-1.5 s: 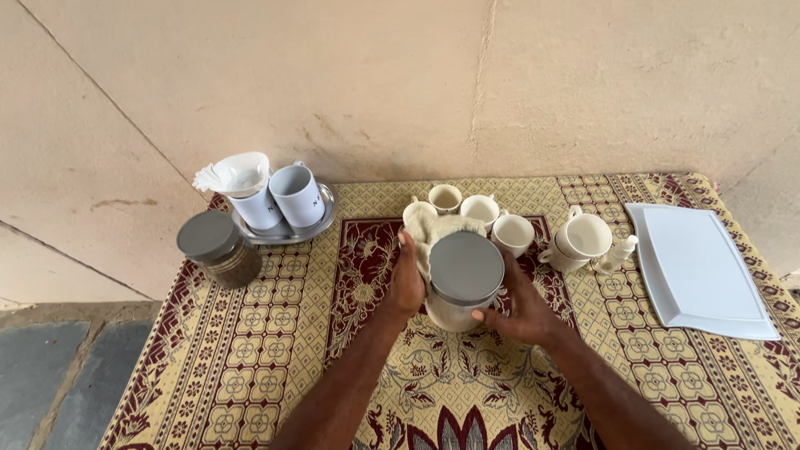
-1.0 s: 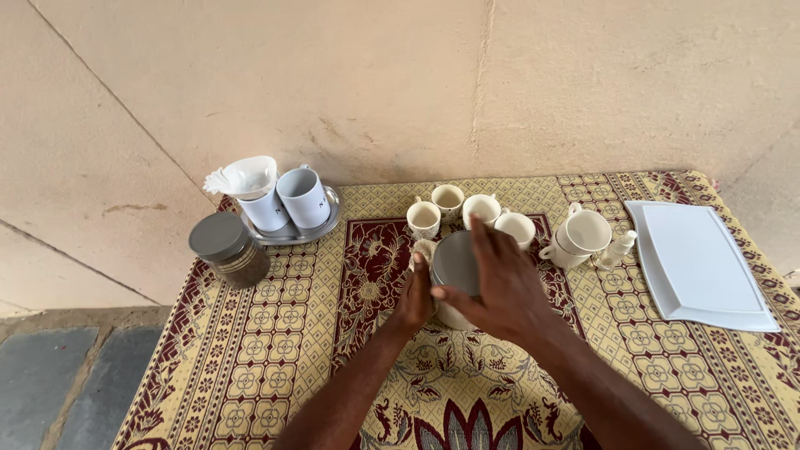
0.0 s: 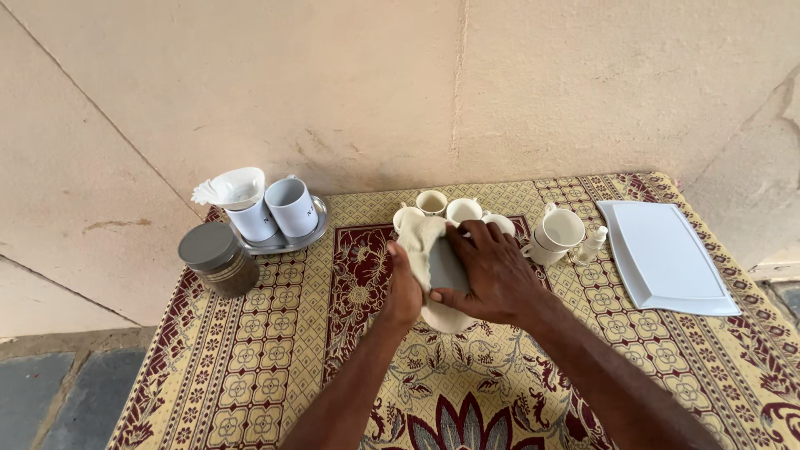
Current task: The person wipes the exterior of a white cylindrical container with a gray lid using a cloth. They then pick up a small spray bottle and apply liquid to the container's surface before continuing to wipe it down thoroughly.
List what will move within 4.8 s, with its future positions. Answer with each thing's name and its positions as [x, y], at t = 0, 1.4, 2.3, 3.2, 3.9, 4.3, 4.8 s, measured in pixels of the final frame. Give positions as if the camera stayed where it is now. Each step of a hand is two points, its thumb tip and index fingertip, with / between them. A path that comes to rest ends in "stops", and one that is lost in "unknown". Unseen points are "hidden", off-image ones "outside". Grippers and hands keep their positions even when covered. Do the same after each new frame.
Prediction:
white container with gray lid: [450, 283] [460, 275] stops
cream cloth: [419, 244] [423, 260] [380, 247] [423, 246] [432, 257] [433, 255] [426, 265]
left hand: [386, 250]/[408, 241] [420, 257]/[429, 268] [407, 247]/[405, 219] [433, 235]/[428, 227] [418, 235]/[441, 227] [413, 237]/[438, 231] [416, 253]/[431, 253]
right hand: [436, 298]/[455, 232] [465, 243]/[465, 196] [466, 247]/[459, 206] [452, 258]/[441, 239] [466, 244]/[463, 200] [465, 249]/[459, 204] [470, 254]/[458, 208]

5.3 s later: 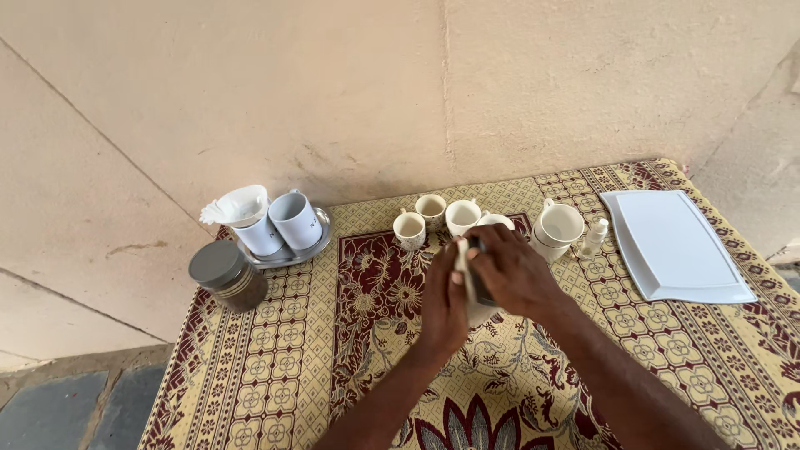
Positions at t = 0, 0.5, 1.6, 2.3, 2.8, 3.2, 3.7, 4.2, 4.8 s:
white container with gray lid: [480, 283] [514, 283] [500, 279] [473, 301] [477, 289] [474, 294] [459, 303] [474, 299] [460, 308]
cream cloth: [462, 265] [484, 272] [480, 261] [449, 297] [466, 276] [442, 284] [451, 272] [458, 281] [434, 285]
left hand: [451, 275]/[452, 243] [476, 296]/[482, 257] [493, 289]/[482, 253] [435, 291]/[448, 277] [460, 266]/[467, 250] [442, 291]/[442, 267] [450, 253]/[452, 281] [461, 294]/[460, 265] [437, 254]/[446, 276]
right hand: [457, 267]/[463, 247] [524, 268]/[505, 245] [510, 249]/[503, 227] [469, 296]/[472, 251] [490, 294]/[485, 241] [482, 263]/[479, 245] [479, 273]/[479, 241] [480, 279]/[478, 250] [500, 280]/[482, 250]

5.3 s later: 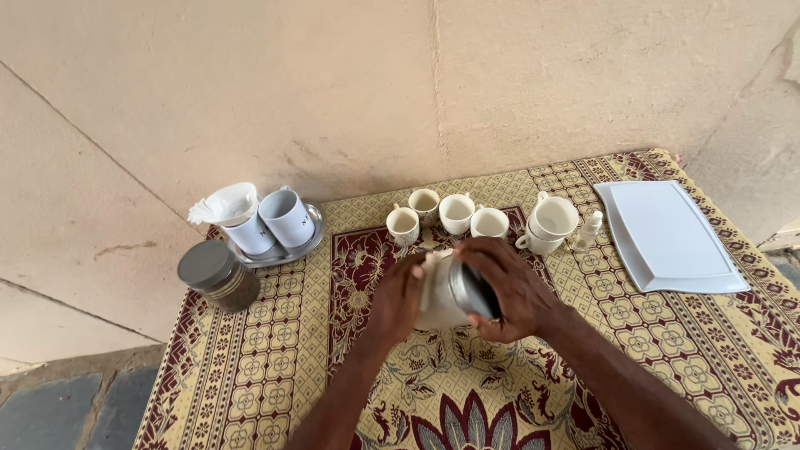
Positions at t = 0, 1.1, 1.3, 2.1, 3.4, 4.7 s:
white container with gray lid: [452, 294] [469, 290] [472, 297] [483, 297] [458, 295] [452, 313]
cream cloth: [428, 280] [444, 278] [466, 269] [459, 287] [439, 278] [444, 286]
left hand: [413, 264]/[423, 255] [446, 303]/[440, 267] [474, 288]/[469, 263] [490, 296]/[475, 259] [440, 324]/[436, 280] [456, 252]/[457, 269]
right hand: [467, 315]/[459, 256] [471, 279]/[484, 228] [479, 293]/[481, 239] [498, 298]/[492, 253] [456, 298]/[463, 234] [484, 318]/[478, 255]

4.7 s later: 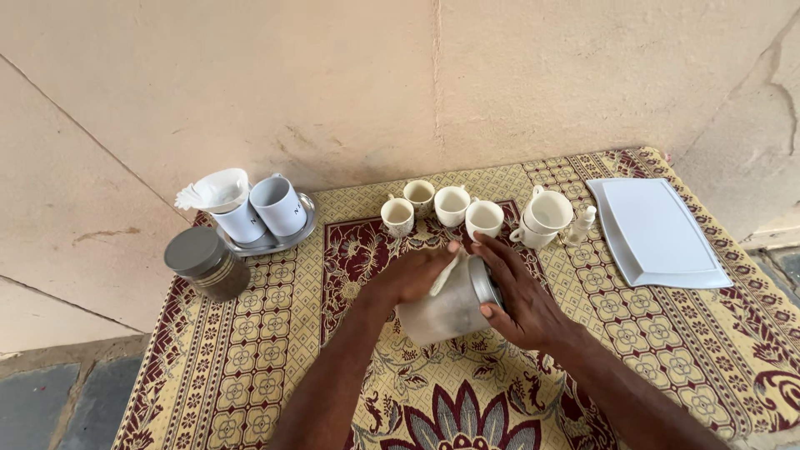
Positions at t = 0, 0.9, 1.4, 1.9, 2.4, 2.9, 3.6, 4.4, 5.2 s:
white container with gray lid: [450, 301] [454, 278] [434, 288] [433, 297] [449, 297] [451, 307] [451, 299] [432, 284] [465, 291]
cream cloth: [441, 275] [436, 258] [402, 278] [426, 274] [416, 292] [449, 288] [419, 291] [400, 291] [512, 227]
left hand: [455, 241]/[455, 259] [439, 279]/[441, 226] [395, 244]/[415, 263] [426, 232]/[441, 266] [412, 263]/[430, 284] [453, 263]/[456, 253] [409, 258]/[435, 259] [407, 232]/[425, 237] [449, 231]/[474, 172]
right hand: [482, 306]/[477, 244] [445, 322]/[460, 220] [447, 308]/[441, 242] [447, 319]/[445, 238] [467, 305]/[458, 248] [459, 295]/[471, 231] [453, 332]/[441, 260] [427, 312]/[414, 221] [534, 224]/[517, 219]

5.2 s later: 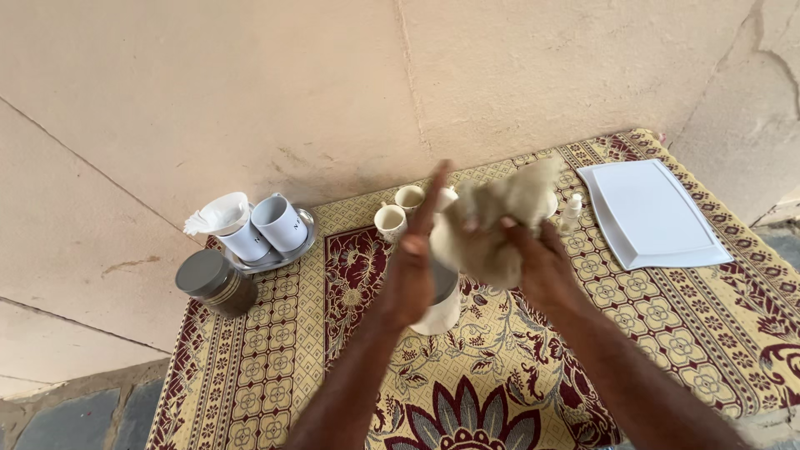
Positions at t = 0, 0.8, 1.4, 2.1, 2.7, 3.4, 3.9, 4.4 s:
white container with gray lid: [436, 294] [430, 284] [363, 286] [376, 283] [392, 292] [441, 232] [424, 221] [427, 228]
cream cloth: [495, 225] [436, 244] [371, 259] [406, 270] [430, 272] [480, 208] [481, 244] [453, 292]
left hand: [410, 238]/[440, 178] [429, 254]/[412, 233] [337, 248]/[338, 241] [365, 260]/[365, 235] [392, 272]/[344, 252] [405, 224]/[377, 177] [430, 226]/[369, 188] [443, 241]/[377, 190]
right hand: [515, 221]/[501, 217] [443, 239]/[430, 261] [366, 264]/[361, 237] [391, 285]/[382, 252] [431, 269]/[442, 274] [473, 212]/[460, 206] [534, 215]/[472, 209] [495, 234]/[454, 243]

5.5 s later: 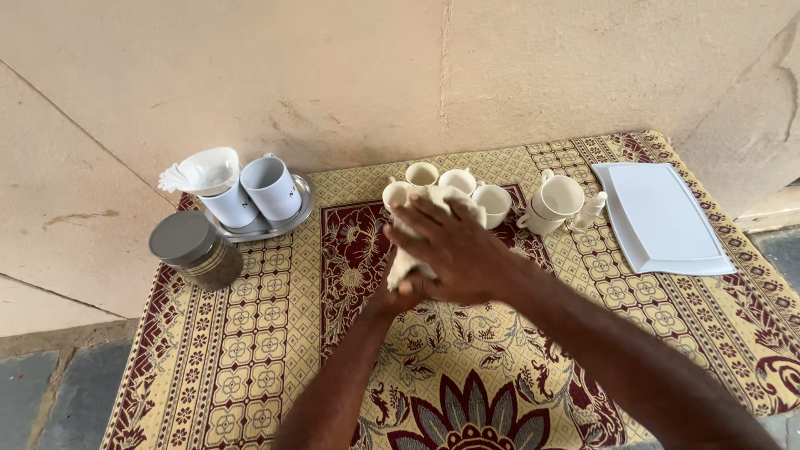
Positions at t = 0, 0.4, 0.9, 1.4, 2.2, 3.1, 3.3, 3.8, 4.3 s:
white container with gray lid: [434, 260] [443, 249] [443, 263] [437, 254] [447, 250] [422, 238] stops
cream cloth: [431, 229] [465, 240] [424, 233] [464, 244] [480, 236] [537, 272] [553, 263] stops
small spray bottle: [589, 212] [589, 212] [589, 212] [589, 212] [589, 212] [589, 212] [589, 212] [599, 205] [609, 218]
left hand: [428, 281]/[431, 218] [451, 277]/[438, 222] [460, 274]/[446, 228] [408, 235]/[447, 225] [471, 288]/[439, 220] [447, 265]/[394, 206] [464, 257]/[405, 211] [597, 260]/[593, 217] [599, 258]/[592, 217]
right hand: [401, 291]/[391, 229] [450, 314]/[453, 235] [396, 279]/[391, 217] [417, 337]/[431, 247] [483, 249]/[461, 221] [539, 284]/[528, 263] [567, 265]/[564, 241] [605, 215]/[623, 182] [607, 226]/[622, 201]

